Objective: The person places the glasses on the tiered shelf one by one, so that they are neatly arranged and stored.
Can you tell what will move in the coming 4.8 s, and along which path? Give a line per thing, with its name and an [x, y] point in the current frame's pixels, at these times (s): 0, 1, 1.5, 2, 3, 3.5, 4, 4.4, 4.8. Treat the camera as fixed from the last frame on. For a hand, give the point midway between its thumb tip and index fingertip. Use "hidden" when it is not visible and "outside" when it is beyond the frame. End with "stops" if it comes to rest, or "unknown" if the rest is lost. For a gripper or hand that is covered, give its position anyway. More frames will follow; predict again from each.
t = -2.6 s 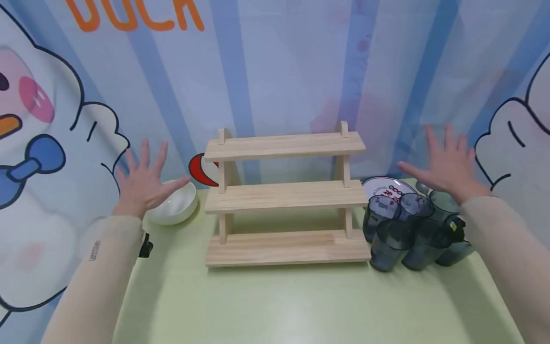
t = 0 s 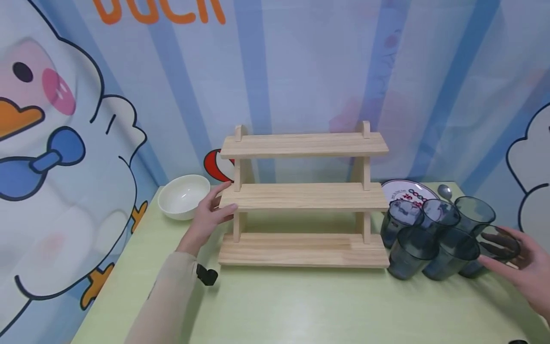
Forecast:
blue translucent glass: [488, 251] [513, 241] [506, 219] [498, 191] [358, 174] [319, 148] [307, 133] [300, 126] [294, 123]
right hand: [471, 232] [501, 219] unknown

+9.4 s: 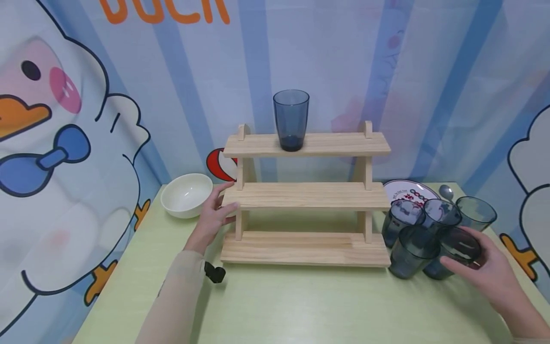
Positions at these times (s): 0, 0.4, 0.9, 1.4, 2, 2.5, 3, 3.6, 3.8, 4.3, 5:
blue translucent glass: [452, 253] [452, 253] [452, 253] [461, 257] [493, 242] [481, 208] [424, 173] [373, 137] [364, 126] [348, 120] [339, 118]
right hand: [433, 234] [434, 233] [435, 234] [445, 237] [480, 224] [466, 191] [415, 159] [367, 124] [358, 115] [344, 107] [333, 104]

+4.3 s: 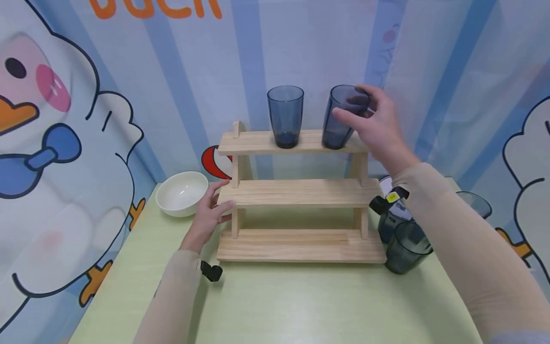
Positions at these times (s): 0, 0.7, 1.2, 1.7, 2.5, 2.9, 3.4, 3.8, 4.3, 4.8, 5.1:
right hand: [339, 104] [328, 101] [329, 101] [343, 107] [378, 138] [395, 164] [400, 199] [405, 214] [408, 226] [402, 232] [399, 233]

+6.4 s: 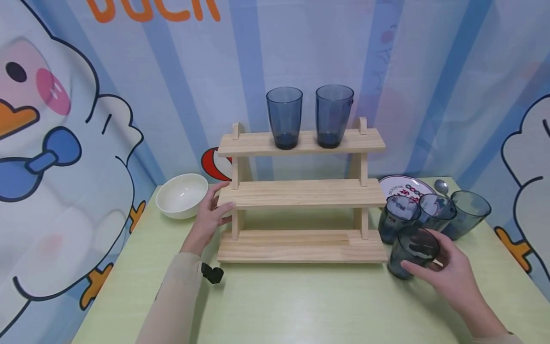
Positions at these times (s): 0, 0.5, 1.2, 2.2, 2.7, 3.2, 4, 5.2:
gray-green translucent glass: [413, 253] [422, 250] [408, 231] [356, 195] [330, 180] [306, 175] [293, 172] [289, 173]
right hand: [400, 237] [409, 233] [395, 217] [346, 182] [323, 169] [301, 164] [288, 160] [290, 163]

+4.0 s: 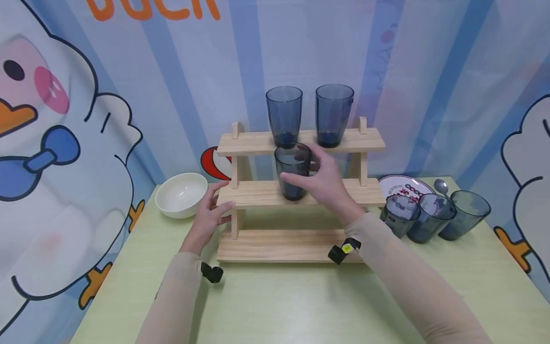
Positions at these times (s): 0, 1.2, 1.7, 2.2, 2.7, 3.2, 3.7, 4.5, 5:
right hand: [288, 159] [290, 162] [307, 170] [338, 177] [363, 188] [406, 188] [453, 183] [458, 195] [449, 200]

